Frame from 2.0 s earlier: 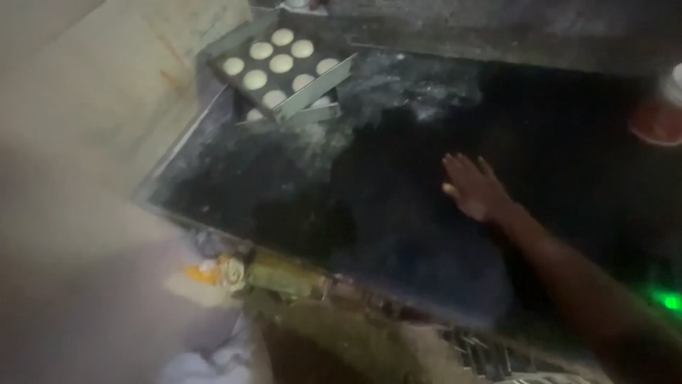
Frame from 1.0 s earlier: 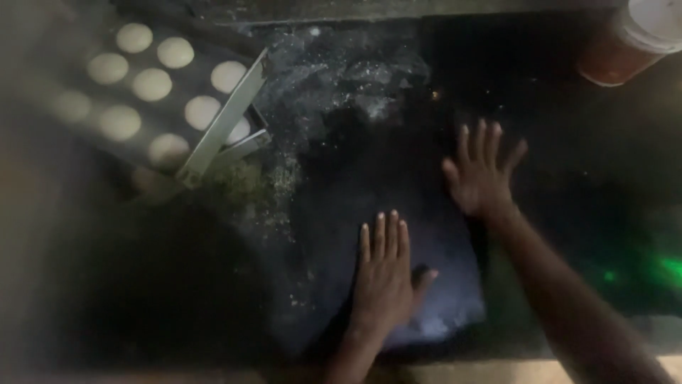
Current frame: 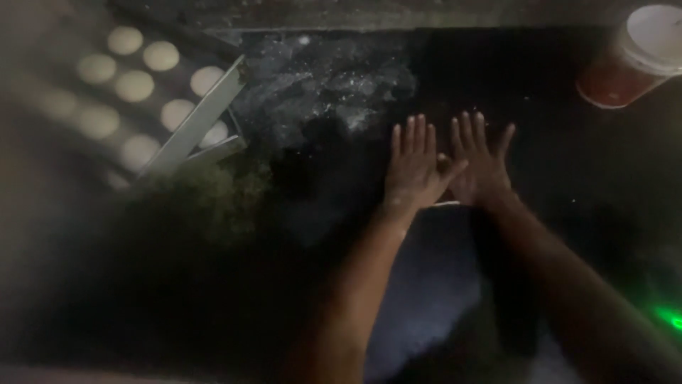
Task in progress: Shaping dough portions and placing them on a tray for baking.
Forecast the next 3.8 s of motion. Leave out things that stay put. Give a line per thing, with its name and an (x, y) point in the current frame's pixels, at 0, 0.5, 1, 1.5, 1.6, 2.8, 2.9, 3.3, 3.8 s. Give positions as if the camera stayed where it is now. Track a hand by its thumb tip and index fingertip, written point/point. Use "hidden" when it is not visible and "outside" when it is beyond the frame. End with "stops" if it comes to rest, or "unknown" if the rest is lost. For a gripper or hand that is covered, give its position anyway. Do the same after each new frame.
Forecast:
thin dough strand: (445, 204) (461, 333) (473, 267) (485, 201) (486, 203) (438, 247) (436, 278) (431, 231) (425, 178)
left hand: (464, 172)/(426, 132) (460, 327)/(451, 276) (474, 301)/(451, 242) (479, 169)/(462, 138) (478, 160)/(461, 129) (376, 270)/(372, 227) (384, 338)/(382, 288) (412, 242)/(391, 202) (417, 140)/(398, 112)
right hand: (437, 169)/(454, 132) (451, 324)/(462, 277) (438, 274)/(464, 223) (481, 161)/(504, 133) (479, 151)/(503, 120) (384, 238)/(393, 201) (390, 310)/(400, 271) (415, 258)/(418, 217) (418, 145)/(422, 113)

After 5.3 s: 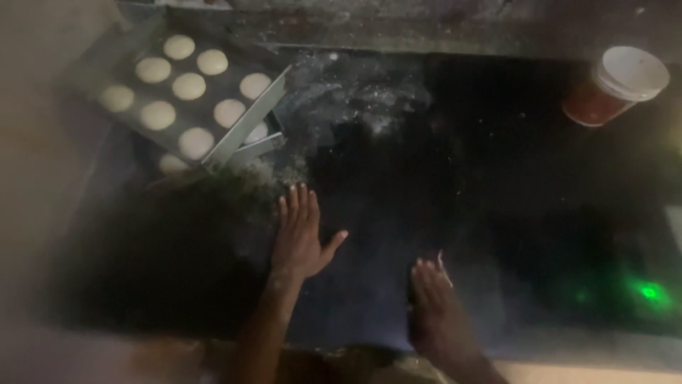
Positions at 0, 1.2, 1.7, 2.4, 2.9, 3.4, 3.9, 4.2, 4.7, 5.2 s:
thin dough strand: (443, 268) (455, 212) (462, 240) (470, 275) (452, 185) (471, 277) hidden hidden hidden hidden
right hand: (417, 298)/(419, 269) (427, 128)/(447, 107) (460, 286)/(477, 244) (459, 332)/(474, 283) (417, 120)/(437, 96) (431, 315)/(442, 264) (396, 210)/(397, 176) (382, 203)/(402, 173) (361, 338)/(385, 286) (363, 191)/(390, 165)

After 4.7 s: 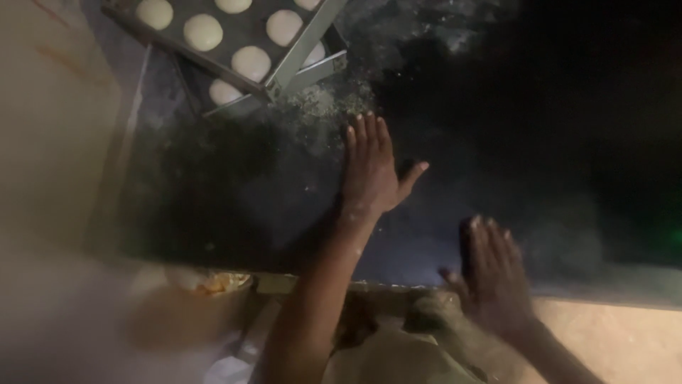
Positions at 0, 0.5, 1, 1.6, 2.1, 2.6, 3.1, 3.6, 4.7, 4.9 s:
thin dough strand: hidden hidden hidden (564, 238) (628, 137) hidden hidden hidden hidden hidden
left hand: (426, 164)/(377, 117) (425, 162)/(379, 117) (425, 160)/(381, 118) (426, 155)/(384, 112) (426, 155)/(388, 110) (424, 159)/(380, 112) (426, 157)/(383, 111) (425, 161)/(377, 114) (414, 150)/(376, 113) (407, 146)/(378, 115)
right hand: (453, 274)/(477, 222) (445, 119)/(477, 88) (544, 159)/(580, 133) (542, 265)/(562, 228) (649, 84)/outside (573, 240)/(582, 190) (520, 58)/(542, 34) (516, 287)/(509, 229) (435, 224)/(444, 183) (420, 116)/(435, 81)

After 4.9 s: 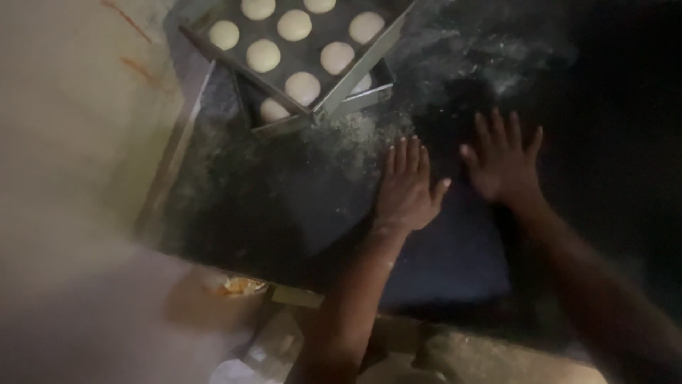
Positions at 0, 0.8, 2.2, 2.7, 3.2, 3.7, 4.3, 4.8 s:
left hand: (447, 178)/(421, 144) (454, 185)/(419, 141) (456, 187)/(420, 143) (456, 186)/(420, 143) (457, 187)/(421, 142) (456, 188)/(419, 143) (456, 189)/(419, 142) (443, 173)/(417, 143)
right hand: (463, 150)/(482, 117) (564, 172)/(598, 142) (572, 125)/(591, 97) (634, 311)/(675, 284) (665, 170)/outside (557, 249)/(549, 205) (536, 224)/(564, 190) (480, 261)/(473, 204)

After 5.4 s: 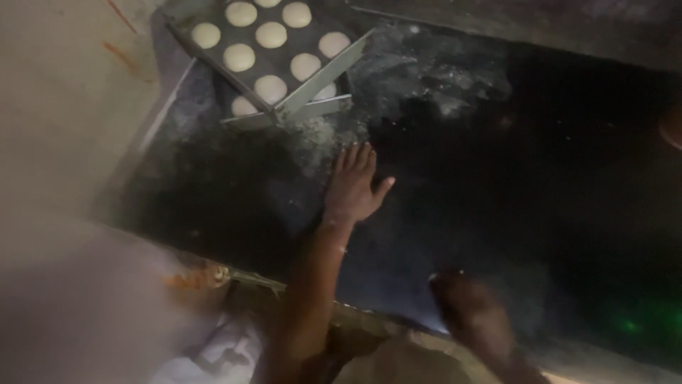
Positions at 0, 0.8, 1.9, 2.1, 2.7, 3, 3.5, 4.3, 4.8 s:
thin dough strand: hidden hidden (504, 226) (509, 212) (514, 201) (516, 196) (515, 298) (513, 277) (511, 264)
right hand: (439, 296)/(435, 274) (489, 185)/(512, 156) (487, 179)/(501, 165) (477, 137)/(492, 115) (496, 308)/(521, 266) (516, 133)/(555, 114) (486, 330)/(507, 293) (508, 175)/(536, 154) (534, 285)/(526, 269)

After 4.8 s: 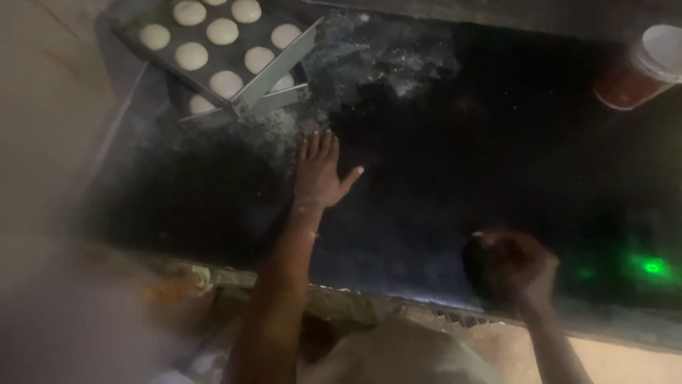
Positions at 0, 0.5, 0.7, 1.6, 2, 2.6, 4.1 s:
thin dough strand: (478, 235) (481, 248) (484, 248) (494, 248) (495, 246) (495, 256) (455, 190)
right hand: (499, 249)/(490, 236) (494, 271)/(497, 237) (450, 207)/(459, 174) (552, 282)/(534, 232) (577, 198)/(524, 190) (511, 271)/(503, 257) (436, 136)/(455, 115)

